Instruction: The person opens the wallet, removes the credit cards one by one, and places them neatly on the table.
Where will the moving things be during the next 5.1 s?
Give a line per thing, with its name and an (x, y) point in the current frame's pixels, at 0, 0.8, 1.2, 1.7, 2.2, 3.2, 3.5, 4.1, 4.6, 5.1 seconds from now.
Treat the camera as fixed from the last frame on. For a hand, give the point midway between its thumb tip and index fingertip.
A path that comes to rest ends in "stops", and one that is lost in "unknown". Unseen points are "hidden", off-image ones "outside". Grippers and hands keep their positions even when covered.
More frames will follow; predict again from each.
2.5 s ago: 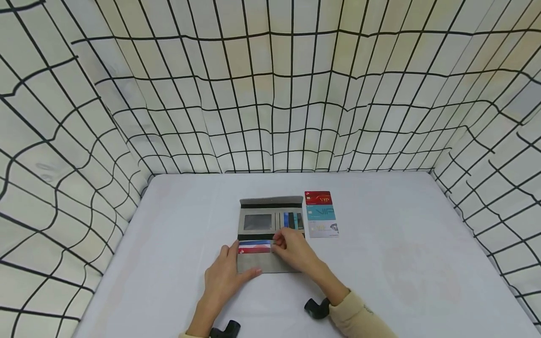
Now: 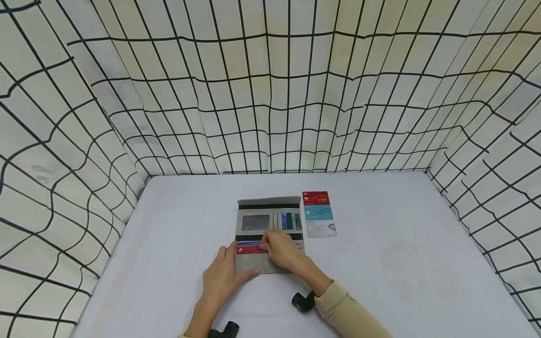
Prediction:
red VIP card: (251, 251) (251, 250) (252, 249) (251, 249) (251, 248) (251, 246) (252, 246) (254, 241) (261, 236) (268, 231)
right hand: (251, 246) (251, 243) (251, 244) (251, 245) (251, 243) (251, 240) (252, 238) (255, 236) (261, 234) (267, 230)

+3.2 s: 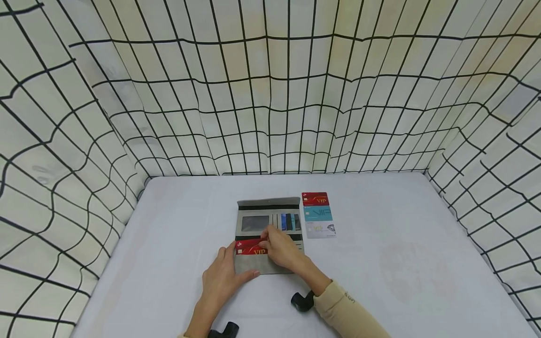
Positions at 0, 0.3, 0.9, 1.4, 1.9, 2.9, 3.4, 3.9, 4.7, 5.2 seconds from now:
red VIP card: (251, 247) (252, 246) (254, 241) (260, 237) (268, 233) (282, 234) (289, 236) (301, 237) (317, 241) (323, 246)
right hand: (250, 240) (252, 239) (255, 236) (261, 234) (267, 230) (279, 232) (289, 233) (301, 235) (317, 238) (324, 243)

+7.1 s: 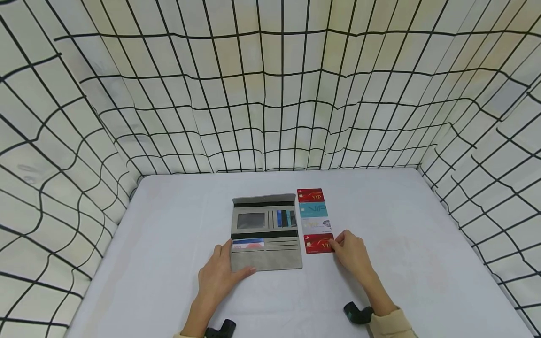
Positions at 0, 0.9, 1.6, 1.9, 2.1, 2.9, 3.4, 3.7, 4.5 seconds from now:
right hand: (323, 242) (317, 236) (302, 232) (296, 231) (291, 230) (275, 232) (267, 234) (263, 236) (254, 241)

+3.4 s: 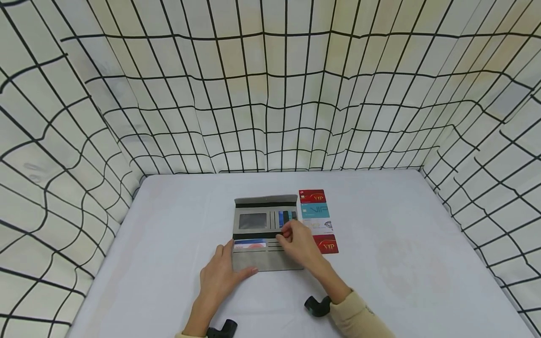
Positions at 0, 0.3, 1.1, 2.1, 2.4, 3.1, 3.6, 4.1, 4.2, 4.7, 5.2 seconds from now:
right hand: (269, 234) (265, 236) (255, 241) (252, 244) (251, 244) (249, 245) (249, 244) (249, 240) stops

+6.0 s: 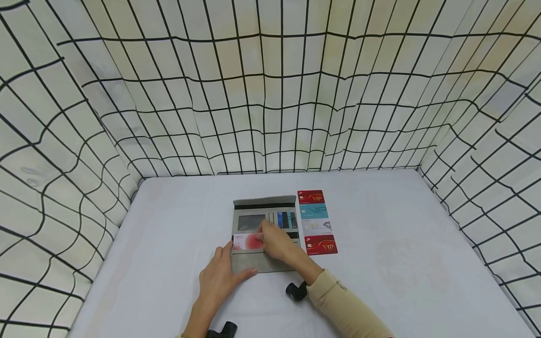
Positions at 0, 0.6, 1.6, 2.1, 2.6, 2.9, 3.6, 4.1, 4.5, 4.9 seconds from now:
white card with pink-red circles: (249, 241) (250, 237) (257, 233) (263, 232) (267, 233) (270, 233) (281, 240) (291, 239) (302, 241) (311, 244)
right hand: (247, 235) (249, 231) (256, 230) (261, 231) (266, 232) (269, 231) (281, 236) (292, 237) (303, 239) (312, 242)

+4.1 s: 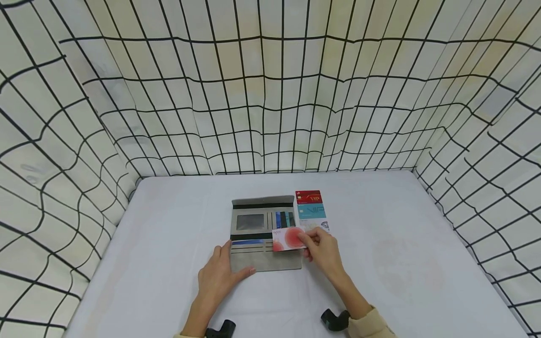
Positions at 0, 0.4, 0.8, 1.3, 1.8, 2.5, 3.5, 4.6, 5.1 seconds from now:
white card with pink-red circles: (289, 238) (301, 240) (309, 244) (317, 250) (321, 259) (322, 263) stops
right hand: (290, 237) (302, 239) (310, 242) (318, 248) (323, 255) (323, 261) (325, 262) (312, 250) (291, 239)

